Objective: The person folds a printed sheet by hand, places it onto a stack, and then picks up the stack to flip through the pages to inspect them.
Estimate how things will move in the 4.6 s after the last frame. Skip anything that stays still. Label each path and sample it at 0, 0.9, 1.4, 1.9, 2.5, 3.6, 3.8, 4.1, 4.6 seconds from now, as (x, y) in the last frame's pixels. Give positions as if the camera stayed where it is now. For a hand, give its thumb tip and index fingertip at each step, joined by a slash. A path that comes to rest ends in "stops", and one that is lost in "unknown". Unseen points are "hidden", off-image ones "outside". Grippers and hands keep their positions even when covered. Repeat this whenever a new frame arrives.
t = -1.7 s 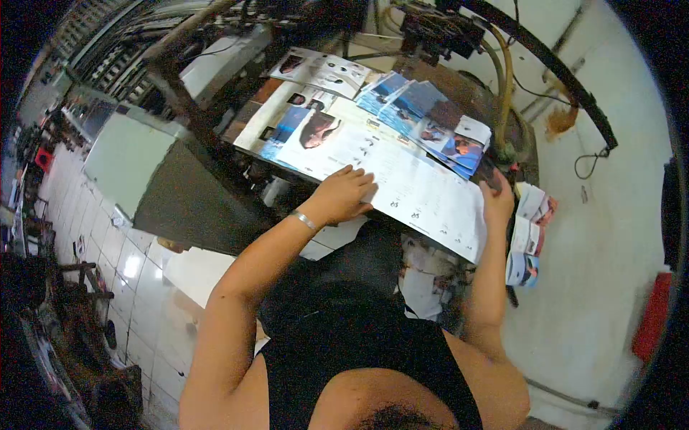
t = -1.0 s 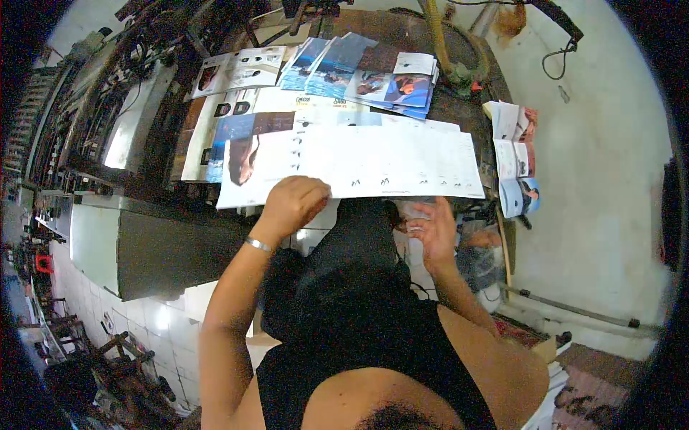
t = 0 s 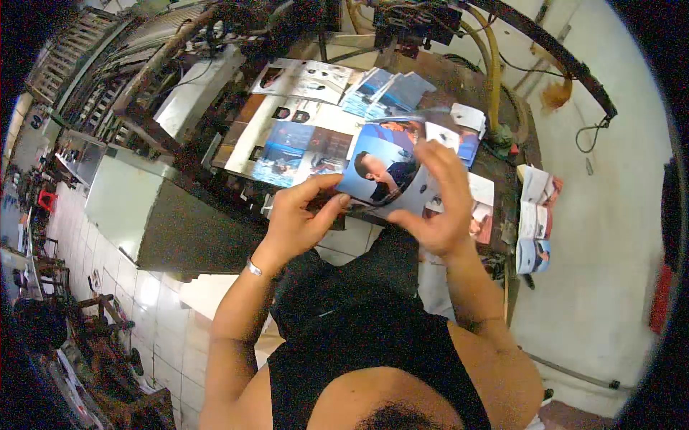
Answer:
printed brochure sheet: (388, 167) (330, 188) (325, 184) (295, 205) (292, 211) stops
left hand: (343, 198)/(342, 180) (303, 244)/(298, 226) (312, 240)/(305, 217) (304, 250)/(296, 226) (308, 250)/(307, 237) (313, 249)/(312, 237) stops
right hand: (388, 221)/(421, 147) (377, 245)/(392, 208) (327, 238)/(326, 197) (310, 260)/(301, 228) (306, 256)/(303, 237) (309, 250)/(308, 240) (309, 251)/(308, 240) (312, 251)/(311, 241) (317, 248)/(317, 242)

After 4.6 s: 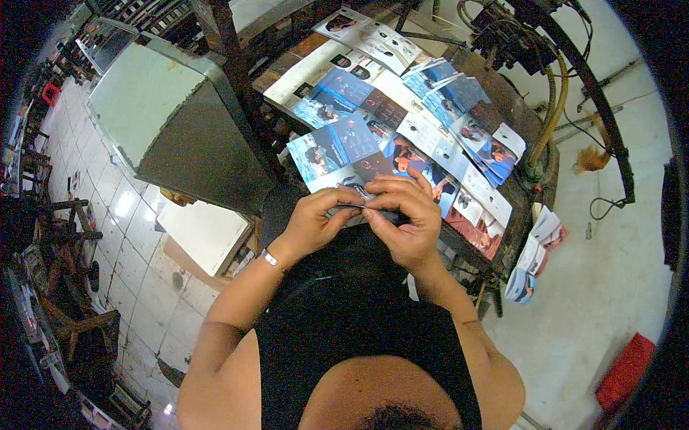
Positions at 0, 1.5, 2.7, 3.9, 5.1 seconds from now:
printed brochure sheet: (347, 164) (449, 124) (423, 150) (415, 150) (416, 151)
left hand: (353, 211)/(356, 201) (391, 140)/(403, 136) (350, 132)/(367, 117) (356, 135)/(355, 124) (352, 134)/(358, 109)
right hand: (367, 211)/(371, 205) (494, 210)/(500, 211) (447, 215)/(452, 182) stops

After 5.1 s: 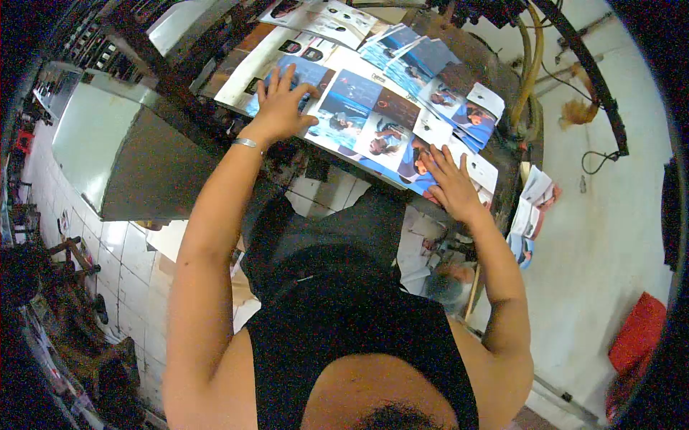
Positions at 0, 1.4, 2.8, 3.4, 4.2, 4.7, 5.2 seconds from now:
printed brochure sheet: (382, 127) (392, 129) (401, 135) (397, 135) (398, 132) (417, 101) (448, 84)
left hand: (311, 122)/(313, 95) (316, 118)/(337, 104) (419, 176)/(435, 170) (416, 174)/(430, 173) (415, 174)/(434, 162) (410, 192)/(425, 170) (285, 226)/(278, 206)
right hand: (430, 189)/(425, 154) (431, 193)/(427, 157) (430, 213)/(434, 192) (448, 165)/(455, 143) (431, 204)/(443, 182) (459, 151)/(462, 144) (474, 128)/(496, 127)

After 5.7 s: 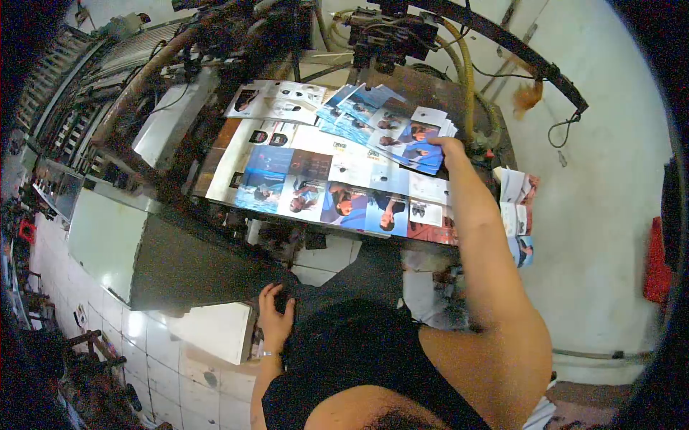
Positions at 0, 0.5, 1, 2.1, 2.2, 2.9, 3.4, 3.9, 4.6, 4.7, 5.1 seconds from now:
stack of folded brochures: (388, 129) (383, 124) (380, 121) (386, 209) (385, 215) (414, 187) (404, 187) (408, 191) (412, 187) (412, 185) (417, 181)
left hand: (291, 301)/(280, 287) (290, 300)/(278, 286) (290, 299)/(277, 286) (273, 204)/(336, 185) (274, 205)/(340, 202) (343, 210)/(335, 190) (350, 193)/(342, 177) (341, 195)/(334, 175) (338, 181)/(362, 149) (344, 179)/(364, 141) (344, 190)/(368, 142)
right hand: (428, 138)/(429, 138) (420, 134)/(423, 133) (419, 129)/(419, 127) (472, 214)/(462, 205) (473, 221)/(465, 211) (468, 214)/(480, 185) (449, 210)/(457, 187) (434, 221)/(441, 191) (430, 216)/(440, 188) (431, 215)/(442, 187) (432, 214)/(444, 182)

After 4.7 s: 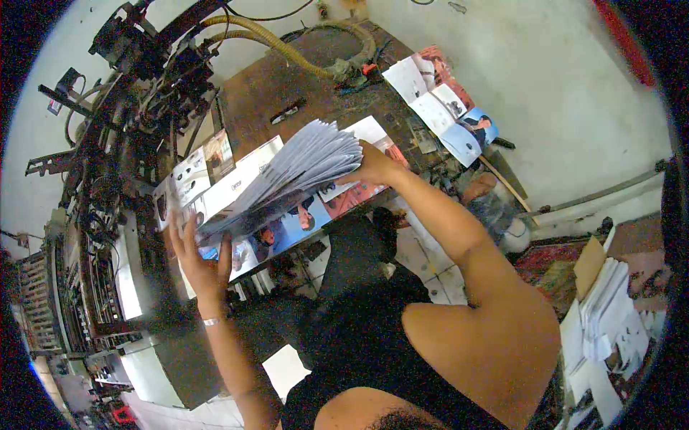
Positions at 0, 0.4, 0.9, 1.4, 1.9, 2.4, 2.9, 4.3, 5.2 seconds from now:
stack of folded brochures: (285, 183) (287, 175) (278, 175) (293, 174) (293, 173) (298, 170) (277, 191) stops
left hand: (221, 237)/(193, 211) (232, 240)/(209, 197) (244, 210)/(231, 189) (248, 216)/(236, 195) (304, 183)/(284, 145) (313, 174)/(295, 145) (219, 237)/(209, 220) (245, 241)/(229, 226) (241, 240)/(226, 228)
right hand: (336, 184)/(331, 147) (335, 184)/(329, 141) (332, 178)/(324, 147) (331, 190)/(327, 138) (328, 187)/(327, 140) (329, 192)/(321, 129) (331, 172)/(328, 149) (335, 182)/(328, 157) (332, 175)/(324, 152)

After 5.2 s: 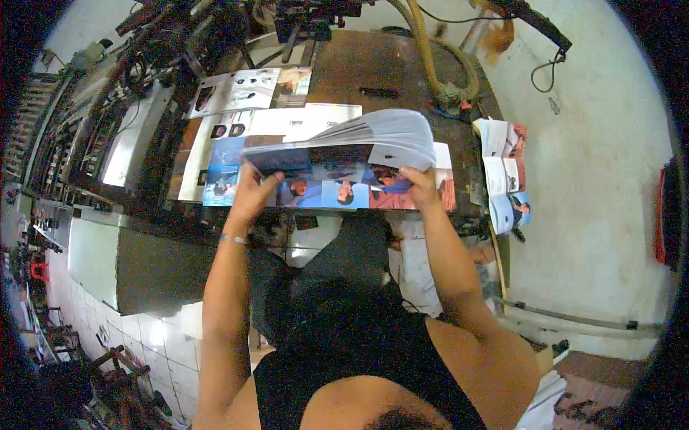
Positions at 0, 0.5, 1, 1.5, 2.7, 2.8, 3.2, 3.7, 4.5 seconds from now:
stack of folded brochures: (339, 150) (338, 158) (337, 159) (325, 171) (320, 173) (320, 172) (320, 170) (298, 198) (345, 121)
left hand: (281, 174)/(270, 154) (280, 177)/(277, 161) (280, 178)/(280, 168) (275, 180)/(272, 174) (272, 181)/(268, 176) (272, 181)/(268, 175) (265, 183)/(259, 173) (241, 211)/(236, 197) (261, 192)/(250, 188)
right hand: (399, 171)/(401, 147) (400, 173)/(400, 148) (398, 174)/(396, 154) (376, 162)/(396, 134) (354, 174)/(370, 134) (354, 174)/(369, 134) (374, 165)/(402, 125) (369, 214)/(369, 183) (379, 37)/(374, 42)

